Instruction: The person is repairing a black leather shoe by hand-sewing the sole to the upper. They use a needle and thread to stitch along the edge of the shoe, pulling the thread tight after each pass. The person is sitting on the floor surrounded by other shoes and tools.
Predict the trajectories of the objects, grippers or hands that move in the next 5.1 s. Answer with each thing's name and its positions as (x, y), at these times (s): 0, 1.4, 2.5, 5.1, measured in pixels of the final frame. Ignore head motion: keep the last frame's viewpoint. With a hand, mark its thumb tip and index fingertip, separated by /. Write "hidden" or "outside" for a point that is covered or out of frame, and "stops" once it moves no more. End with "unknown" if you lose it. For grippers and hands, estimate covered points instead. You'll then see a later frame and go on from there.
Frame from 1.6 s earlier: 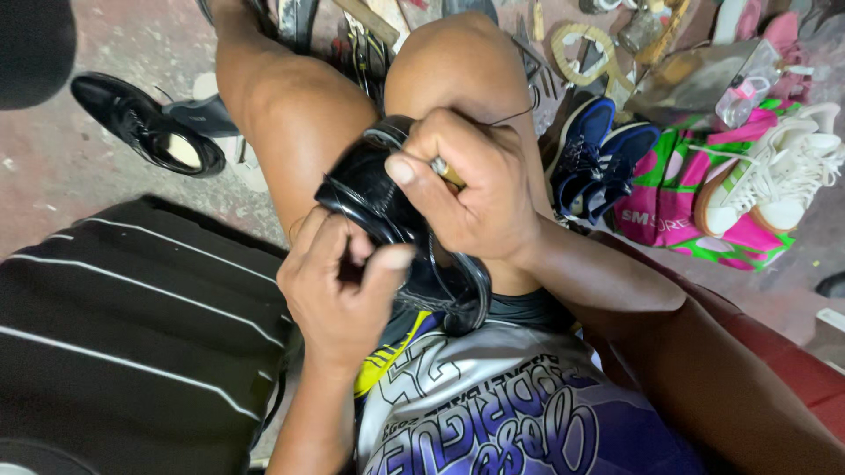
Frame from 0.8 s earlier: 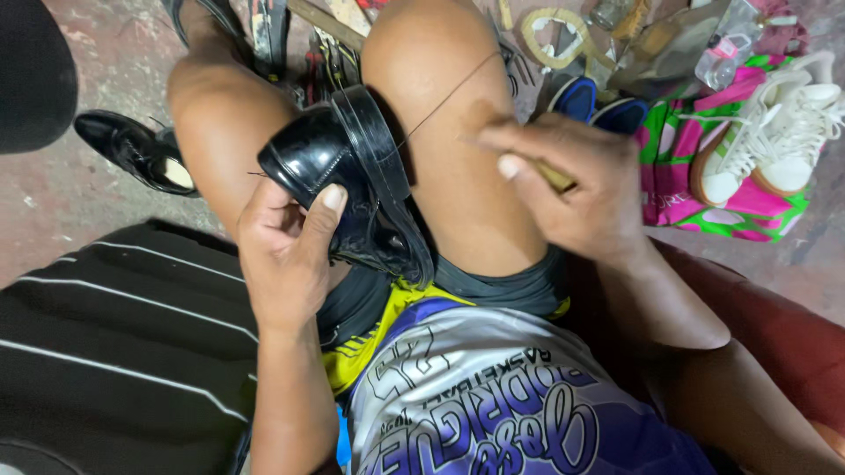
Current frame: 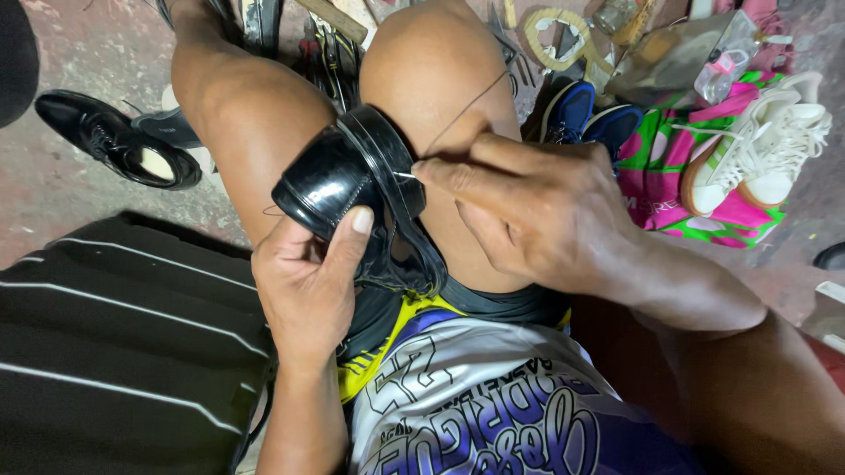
black leather shoe: (359, 191) (384, 211) (434, 190) hidden
wooden-handled stitching awl: (442, 178) (453, 170) (546, 166) hidden
thin black thread: (469, 106) hidden (237, 241) hidden
left hand: (369, 219)/(352, 176) (408, 219)/(391, 269) (133, 301)/(65, 275) unknown
right hand: (461, 199)/(425, 168) (417, 178)/(419, 159) (511, 177)/(527, 166) unknown

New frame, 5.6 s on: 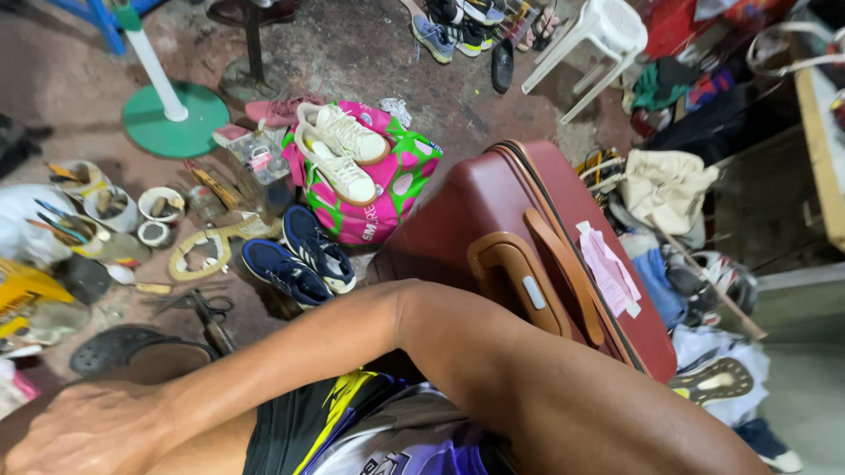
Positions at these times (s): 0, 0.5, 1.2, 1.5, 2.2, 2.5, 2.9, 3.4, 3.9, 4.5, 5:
wooden-handled stitching awl: hidden hidden (78, 417) (90, 425) outside (89, 426) outside outside (60, 473) outside outside
right hand: outside/(47, 471) (15, 432)/(29, 408) outside/(102, 413) outside/(117, 417) outside outside/(78, 469) outside (196, 142)/(205, 143) outside outside outside

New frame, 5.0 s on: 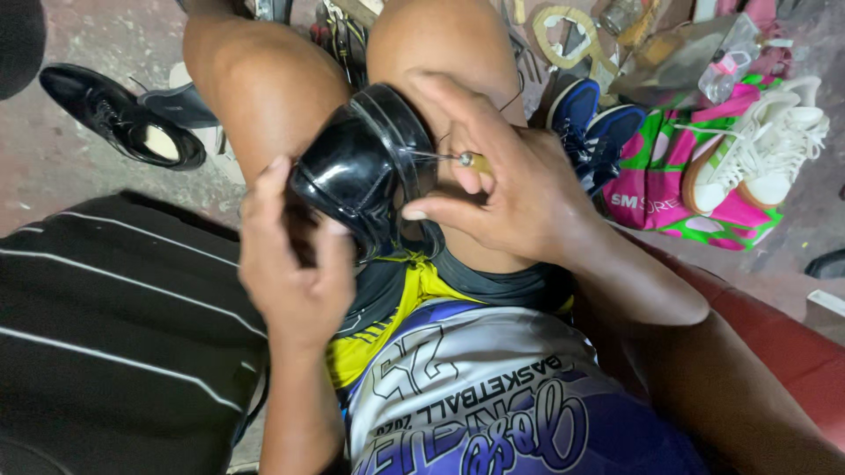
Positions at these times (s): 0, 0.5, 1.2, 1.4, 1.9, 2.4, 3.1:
black leather shoe: (363, 172) (375, 174) (357, 179) (364, 189) (375, 156) (380, 148) (380, 162)
wooden-handled stitching awl: (467, 160) (475, 160) (402, 172) (440, 156) (559, 163) (469, 160) (455, 167)
thin black thread: (442, 145) (462, 168) (478, 98) (485, 105) (481, 123) stops
left hand: (325, 217)/(267, 175) (322, 202)/(313, 247) (355, 219)/(341, 234) (346, 235)/(337, 244) (395, 196)/(378, 158) (402, 198)/(377, 142) (410, 215)/(390, 169)
right hand: (416, 217)/(426, 76) (429, 200)/(443, 136) (359, 173)/(394, 171) (390, 160)/(409, 171) (520, 153)/(516, 121) (483, 171)/(453, 141) (505, 188)/(458, 153)

